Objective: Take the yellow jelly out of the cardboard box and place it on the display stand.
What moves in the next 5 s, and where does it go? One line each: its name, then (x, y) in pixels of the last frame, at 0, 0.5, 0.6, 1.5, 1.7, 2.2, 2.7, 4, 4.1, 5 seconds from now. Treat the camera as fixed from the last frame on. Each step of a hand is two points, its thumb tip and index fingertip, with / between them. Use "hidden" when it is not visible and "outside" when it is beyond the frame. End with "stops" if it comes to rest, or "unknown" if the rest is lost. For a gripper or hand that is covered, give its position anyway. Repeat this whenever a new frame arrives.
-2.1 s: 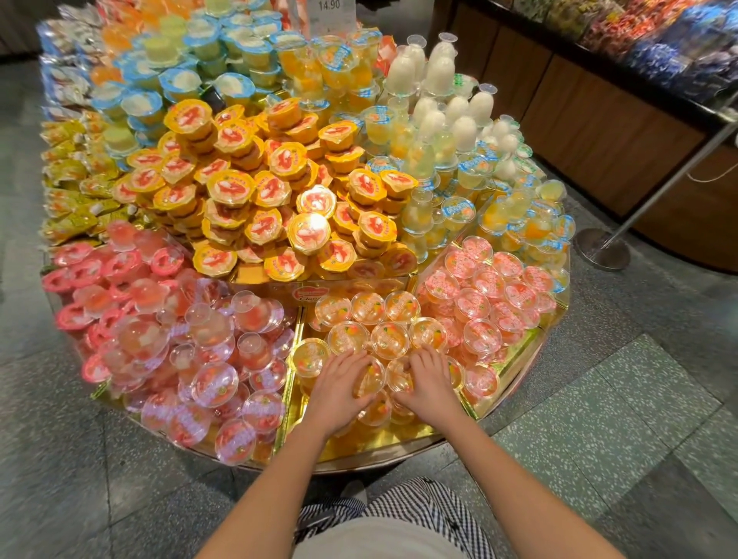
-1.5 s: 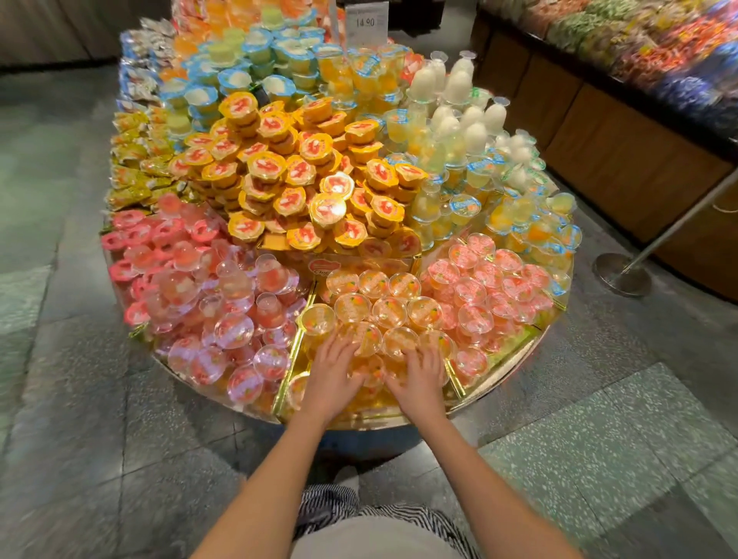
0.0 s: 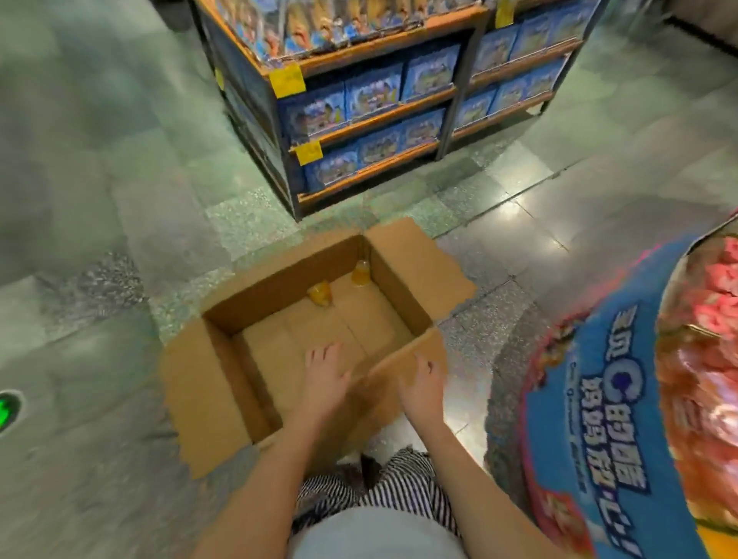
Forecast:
yellow jelly cup: (321, 294) (321, 294) (321, 294) (320, 294) (318, 304) (319, 304) (320, 314) outside outside outside
yellow jelly cup: (361, 273) (361, 273) (361, 273) (353, 275) (351, 275) (360, 283) (394, 320) outside outside outside
left hand: (347, 367)/(338, 339) (327, 330)/(313, 315) (328, 319)/(313, 307) (326, 296)/(314, 290) (325, 304)/(311, 299) (330, 305)/(314, 296) (340, 303)/(321, 304) outside outside outside
right hand: (397, 377)/(416, 357) (369, 316)/(371, 299) (366, 299)/(365, 284) (361, 282)/(344, 278) (362, 281)/(347, 279) (356, 294)/(358, 275) (379, 329)/(403, 321) outside outside outside

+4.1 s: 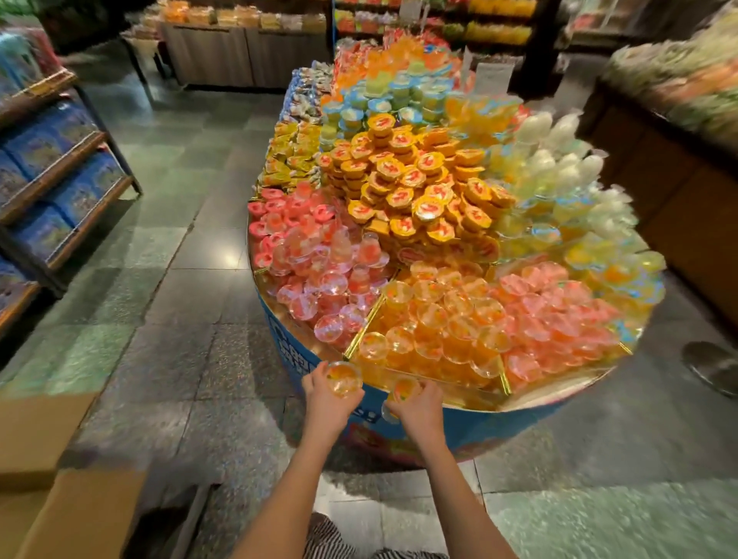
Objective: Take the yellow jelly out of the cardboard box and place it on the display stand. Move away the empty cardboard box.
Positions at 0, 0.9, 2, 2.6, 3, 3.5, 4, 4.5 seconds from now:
yellow jelly cup: (343, 378) (373, 324) (379, 318) (385, 316) hidden hidden hidden hidden
yellow jelly cup: (400, 395) (397, 320) (404, 318) (408, 314) hidden hidden hidden hidden
left hand: (362, 390)/(326, 362) (389, 339)/(366, 314) (397, 336)/(366, 306) (397, 318)/(375, 296) (339, 356)/(315, 324) (37, 519)/outside outside outside
right hand: (382, 401)/(414, 385) (396, 331)/(398, 305) (412, 332)/(413, 304) (419, 332)/(427, 299) (385, 348)/(384, 307) (180, 419)/(170, 376) outside outside

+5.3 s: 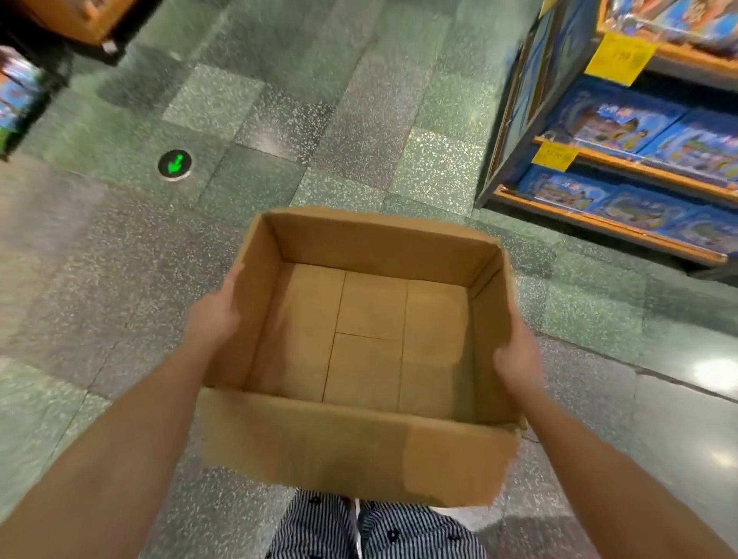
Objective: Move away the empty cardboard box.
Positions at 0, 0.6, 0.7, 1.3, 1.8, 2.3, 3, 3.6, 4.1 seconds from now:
open cardboard box: (367, 346) (45, 175) outside outside outside outside outside outside outside
left hand: (229, 303)/(236, 264) outside outside unknown
right hand: (506, 353)/(511, 303) (217, 20)/outside outside outside outside outside outside outside outside

